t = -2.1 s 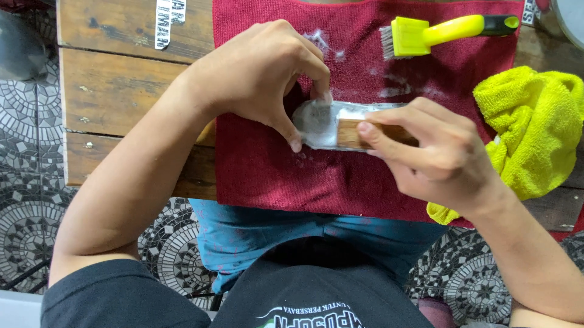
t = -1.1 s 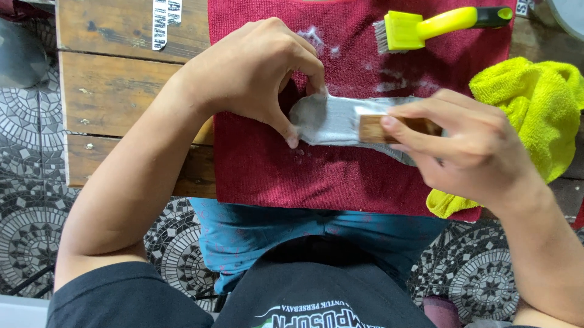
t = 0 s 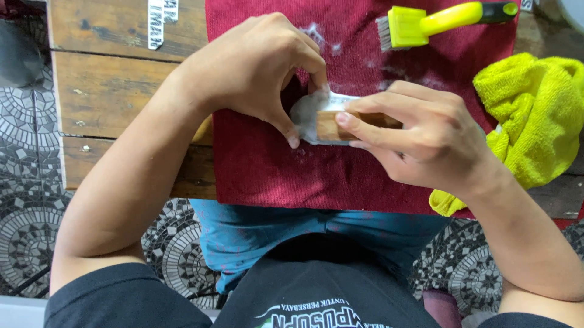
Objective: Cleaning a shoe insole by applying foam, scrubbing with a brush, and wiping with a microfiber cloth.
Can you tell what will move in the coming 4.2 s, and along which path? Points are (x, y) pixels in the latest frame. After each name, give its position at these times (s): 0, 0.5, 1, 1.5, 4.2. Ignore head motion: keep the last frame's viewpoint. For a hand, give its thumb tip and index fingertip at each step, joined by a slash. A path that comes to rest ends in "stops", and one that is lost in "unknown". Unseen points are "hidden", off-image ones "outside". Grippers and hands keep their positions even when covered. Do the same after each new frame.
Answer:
grey shoe insole with yellow underside: (342, 105) (385, 123) (392, 123) (405, 119) (403, 126)
wooden scrub brush: (358, 125) (457, 127) (435, 126) (412, 158) (463, 66)
yellow microfiber cloth: (531, 118) (531, 118) (531, 118) (531, 118) outside
left hand: (293, 152)/(311, 97) (326, 155)/(341, 96) (341, 152)/(350, 122) (339, 146)/(367, 92) (361, 90)/(366, 57)
right hand: (352, 123)/(340, 120) (447, 139)/(466, 117) (428, 134)/(440, 119) (404, 165)/(414, 152) outside

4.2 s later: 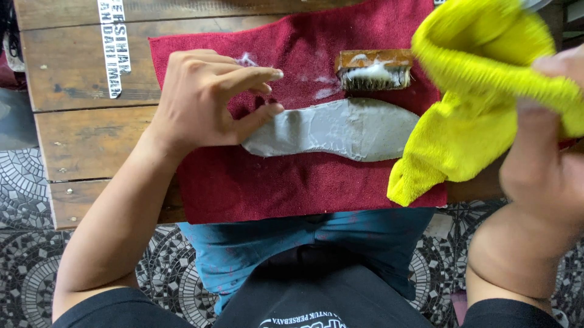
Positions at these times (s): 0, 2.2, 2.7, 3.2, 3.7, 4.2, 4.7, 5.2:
grey shoe insole with yellow underside: (330, 128) (331, 127) (319, 128) (332, 128) (336, 126) (326, 140) stops
yellow microfiber cloth: (479, 96) (550, 211) (433, 129) (438, 124) (512, 158) (434, 136) (440, 129) (453, 123)
left hand: (285, 104)/(282, 75) (290, 160)/(318, 87) (285, 159)/(316, 74) (286, 156)/(314, 82) (279, 154)/(314, 75) (263, 158)/(311, 82) (263, 158)/(308, 77) (261, 156)/(310, 77)
right hand: (532, 91)/(528, 66) outside (338, 156)/(343, 115) (395, 170)/(374, 142) (532, 210)/(531, 207) (349, 165)/(364, 144) (401, 170)/(394, 163) (369, 129)/(355, 117)

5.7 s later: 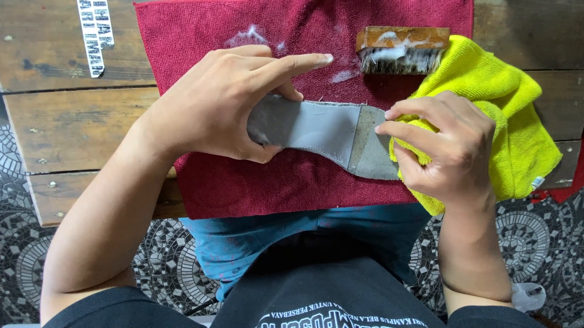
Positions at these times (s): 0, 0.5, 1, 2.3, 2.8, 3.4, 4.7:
grey shoe insole with yellow underside: (339, 133) (340, 132) (339, 133) (328, 130) (295, 108) (292, 107) (318, 132)
wooden scrub brush: (402, 49) (402, 49) (402, 49) (401, 55) (348, 134) (343, 115) (421, 6)
yellow microfiber cloth: (484, 114) (484, 117) (487, 120) (469, 115) (469, 115) (469, 115) (449, 126)
left hand: (268, 150)/(326, 59) (268, 149)/(327, 58) (268, 149)/(327, 58) (268, 138)/(319, 86) (234, 134)/(262, 88) (230, 139)/(257, 92) (277, 155)/(308, 89)
right hand: (401, 132)/(379, 131) (399, 126)/(377, 102) (390, 114)/(389, 107) (402, 73)/(402, 34) (349, 147)/(340, 111) (344, 114)/(341, 86) (498, 123)/(511, 84)

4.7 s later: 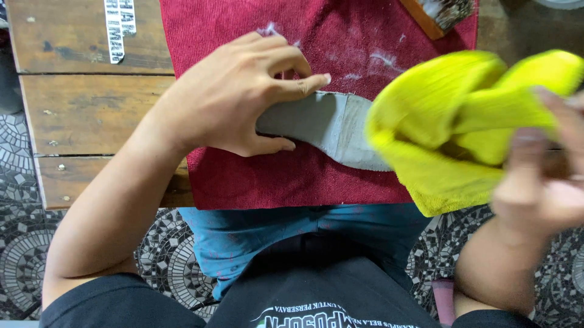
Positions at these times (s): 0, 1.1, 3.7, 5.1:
grey shoe insole with yellow underside: (333, 126) (337, 123) (315, 106) (308, 108)
yellow microfiber cloth: (461, 123) (438, 164) (434, 105) (393, 76)
left hand: (291, 147)/(326, 84) (305, 144)/(316, 95) (323, 89)/outside (283, 32)/(289, 18)
right hand: (507, 122)/(520, 86) (380, 226)/(373, 203) (510, 69)/(482, 39) (419, 56)/(426, 32)

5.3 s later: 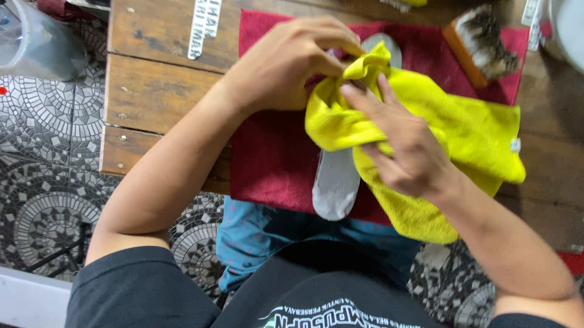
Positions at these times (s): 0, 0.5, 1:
grey shoe insole with yellow underside: (342, 159) (337, 185) (365, 114)
yellow microfiber cloth: (424, 137) (416, 149) (403, 180)
left hand: (343, 80)/(347, 79) (330, 77)/(364, 71) (342, 72)/(368, 53)
right hand: (363, 140)/(354, 88) (327, 179)/(324, 148) (317, 237)/(319, 211)

